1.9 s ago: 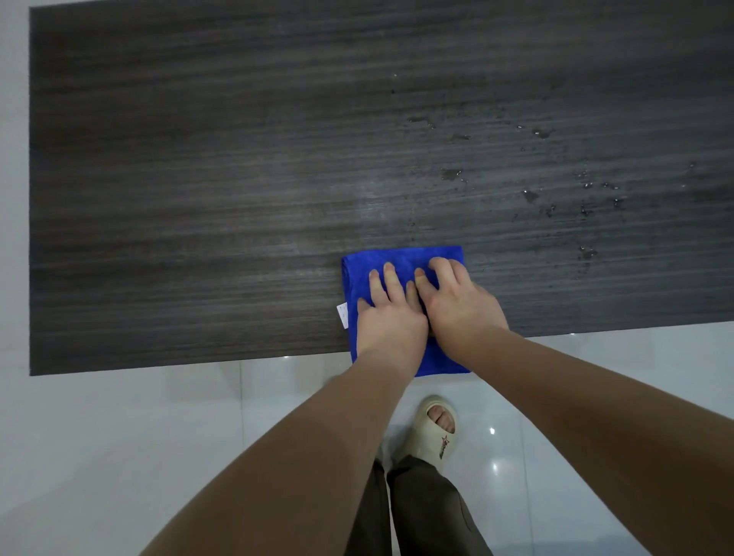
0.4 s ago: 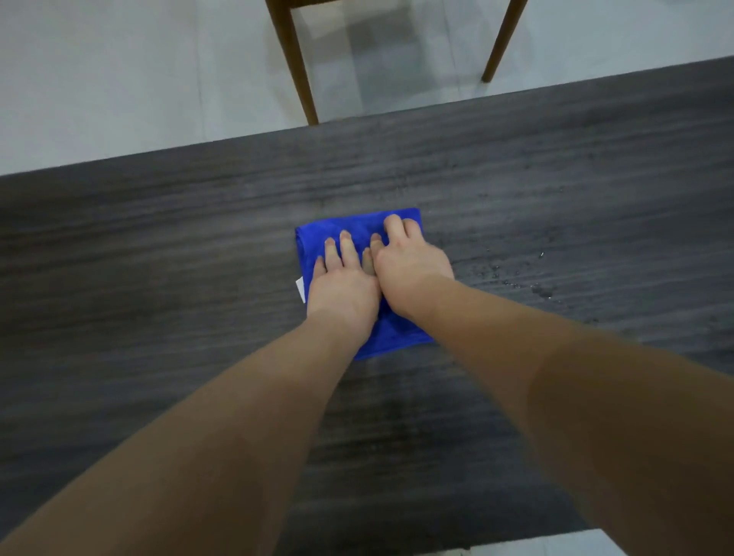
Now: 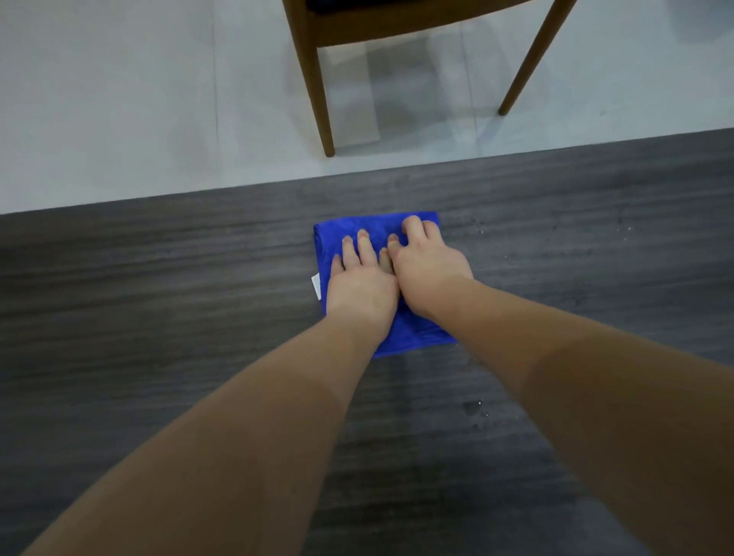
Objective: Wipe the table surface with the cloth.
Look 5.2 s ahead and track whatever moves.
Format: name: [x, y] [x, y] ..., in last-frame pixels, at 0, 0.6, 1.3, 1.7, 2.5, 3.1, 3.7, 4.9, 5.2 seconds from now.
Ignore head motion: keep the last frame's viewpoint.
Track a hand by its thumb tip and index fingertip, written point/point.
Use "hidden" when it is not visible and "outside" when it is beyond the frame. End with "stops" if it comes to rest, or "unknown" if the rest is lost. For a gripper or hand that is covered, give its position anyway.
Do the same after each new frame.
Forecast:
folded blue cloth: [384, 284] [380, 215] [423, 209] [429, 231] [456, 348] [465, 402] [467, 416] [474, 483] [476, 502]
left hand: [385, 295]/[379, 235] [379, 238]/[380, 169] [424, 238]/[427, 166] [431, 263]/[430, 191] [461, 378]/[454, 306] [466, 433]/[464, 358] [468, 444]/[465, 369] [476, 507]/[475, 433] [481, 522]/[479, 450]
right hand: [403, 274]/[397, 232] [397, 197]/[398, 174] [445, 216]/[443, 177] [451, 242]/[447, 194] [484, 360]/[475, 302] [493, 416]/[486, 355] [497, 431]/[489, 363] [506, 494]/[496, 425] [508, 510]/[500, 443]

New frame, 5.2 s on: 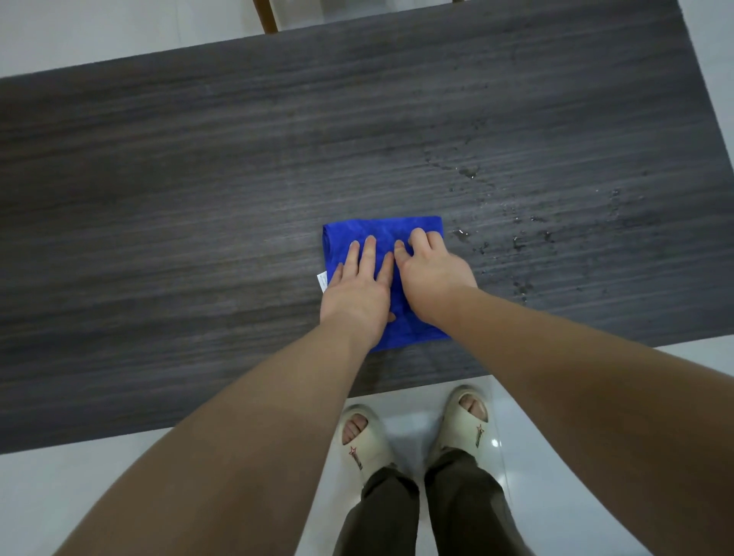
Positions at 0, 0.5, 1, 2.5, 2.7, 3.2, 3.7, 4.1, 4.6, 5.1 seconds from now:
folded blue cloth: [385, 283] [397, 324] [406, 349] [464, 257] [458, 236] [443, 189] [437, 166] [429, 122] [419, 71] [417, 52]
left hand: [393, 305]/[388, 242] [405, 344]/[398, 282] [416, 371]/[408, 308] [473, 264]/[462, 211] [469, 244]/[455, 192] [451, 203]/[440, 147] [443, 181]/[433, 128] [434, 133]/[425, 87] [424, 86]/[416, 34] [420, 72]/[413, 13]
right hand: [410, 282]/[402, 227] [419, 321]/[412, 270] [424, 350]/[422, 296] [481, 258]/[476, 202] [477, 235]/[472, 183] [463, 182]/[456, 136] [453, 149]/[448, 114] [447, 110]/[442, 75] [439, 44]/[434, 22] [437, 35]/[431, 10]

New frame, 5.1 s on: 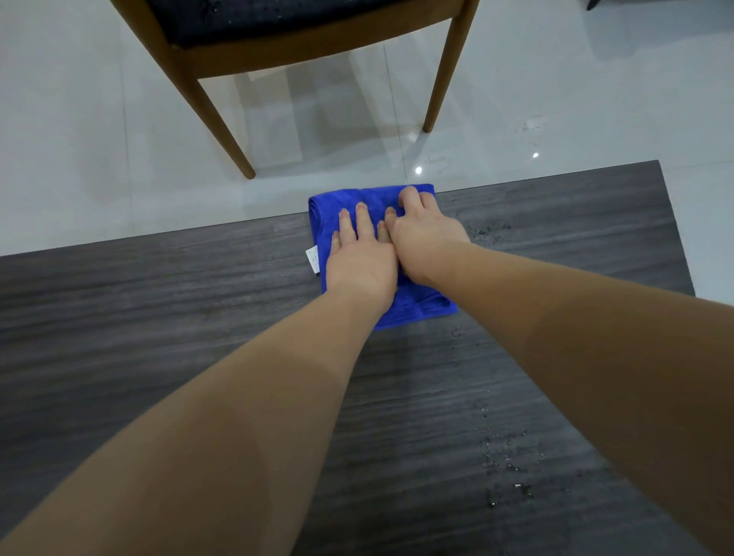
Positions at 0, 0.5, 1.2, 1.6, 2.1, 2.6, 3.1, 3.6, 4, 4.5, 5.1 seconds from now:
folded blue cloth: [380, 257] [382, 254] [437, 238] [442, 264] [457, 340] [473, 421] [492, 533] outside outside outside [546, 509]
left hand: [384, 276]/[375, 210] [392, 279]/[382, 214] [451, 269]/[443, 199] [457, 293]/[445, 222] [462, 372]/[457, 298] [479, 453]/[472, 377] [496, 554]/[488, 479] outside/[505, 553] outside outside [538, 537]/[526, 450]
right hand: [403, 248]/[397, 211] [404, 243]/[399, 220] [459, 240]/[451, 205] [465, 268]/[457, 227] [483, 348]/[475, 298] [501, 431]/[491, 374] [521, 539]/[509, 485] outside outside outside [582, 499]/[566, 455]

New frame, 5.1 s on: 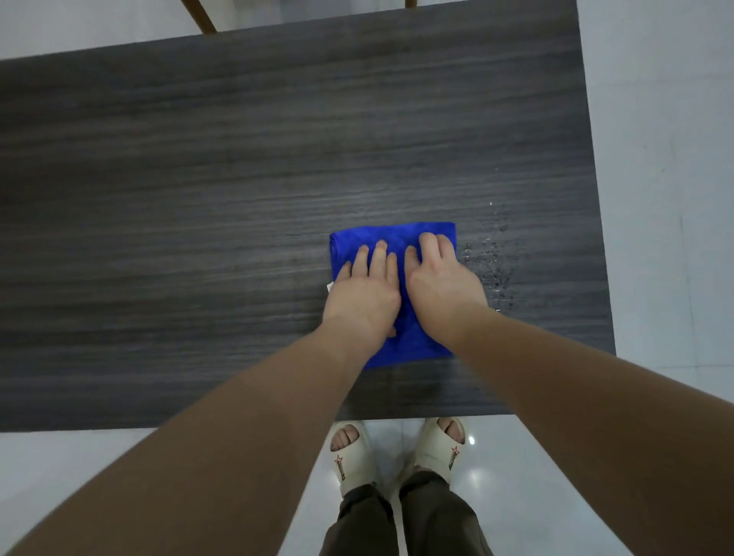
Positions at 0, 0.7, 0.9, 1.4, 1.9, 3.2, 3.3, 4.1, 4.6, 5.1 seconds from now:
folded blue cloth: [397, 295] [401, 171] [402, 138] [403, 61] [401, 52] [454, 88] [455, 100] [471, 224] [472, 303] [475, 355]
left hand: [390, 324]/[387, 245] [394, 186]/[391, 120] [393, 153]/[392, 86] [394, 78]/[395, 7] [391, 86]/[394, 10] [451, 138]/[454, 48] [453, 150]/[455, 64] [467, 270]/[472, 185] [466, 350]/[474, 267] [487, 390]/[479, 315]
right hand: [426, 283]/[420, 248] [424, 157]/[420, 128] [422, 124]/[419, 95] [421, 58]/[419, 31] [423, 35]/[419, 17] [467, 119]/[472, 36] [467, 135]/[473, 49] [489, 252]/[485, 175] [488, 338]/[492, 257] [493, 384]/[495, 308]

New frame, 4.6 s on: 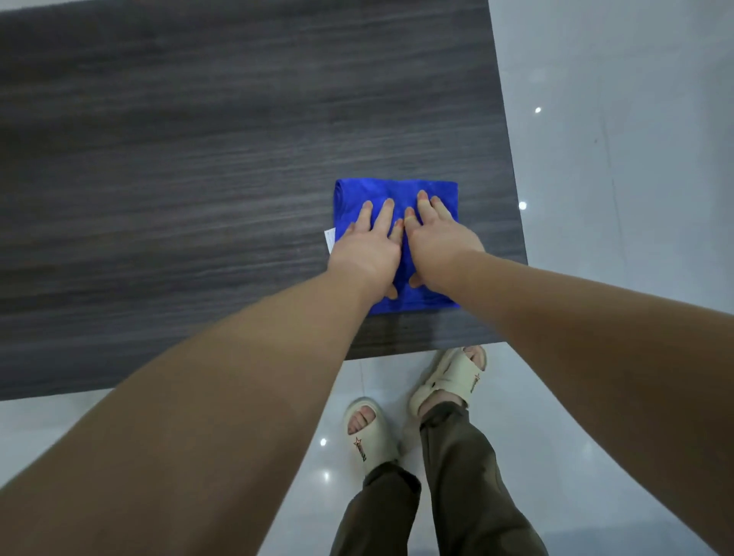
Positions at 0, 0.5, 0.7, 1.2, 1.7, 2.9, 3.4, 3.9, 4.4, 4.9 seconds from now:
folded blue cloth: [396, 245] [400, 295] [406, 309] [475, 314] [459, 280] [409, 100] [403, 38] [403, 17] outside [460, 38]
left hand: [392, 291]/[396, 211] [413, 326]/[402, 257] [429, 338]/[411, 270] [491, 334]/[480, 276] [468, 293]/[460, 237] [425, 99]/[407, 44] [418, 36]/outside [409, 34]/outside [459, 17]/outside [465, 73]/[465, 1]
right hand: [411, 277]/[412, 201] [418, 320]/[416, 248] [414, 324]/[420, 261] [487, 328]/[488, 269] [473, 287]/[474, 230] [418, 118]/[415, 64] [419, 66]/[414, 1] [413, 37]/outside [475, 16]/outside [476, 64]/outside

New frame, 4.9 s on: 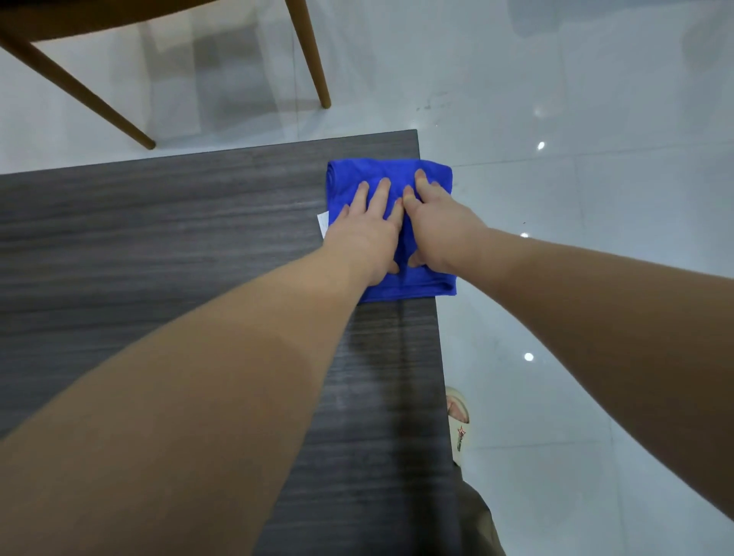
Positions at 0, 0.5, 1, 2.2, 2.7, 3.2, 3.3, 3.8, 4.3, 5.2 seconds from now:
folded blue cloth: [391, 230] [396, 309] [402, 396] [414, 540] [413, 554] [410, 553] [410, 553] [409, 555] [406, 555] outside
left hand: [396, 266]/[397, 190] [404, 351]/[404, 270] [411, 439]/[413, 357] outside/[428, 506] outside/[423, 525] outside/[418, 522] outside/[415, 521] outside/[405, 521] outside/[398, 522] outside/[347, 530]
right hand: [406, 263]/[408, 182] [416, 339]/[417, 261] [425, 420]/[425, 346] outside/[435, 487] outside/[430, 502] outside/[428, 503] outside/[428, 504] outside/[426, 504] outside/[421, 505] outside/[369, 515]

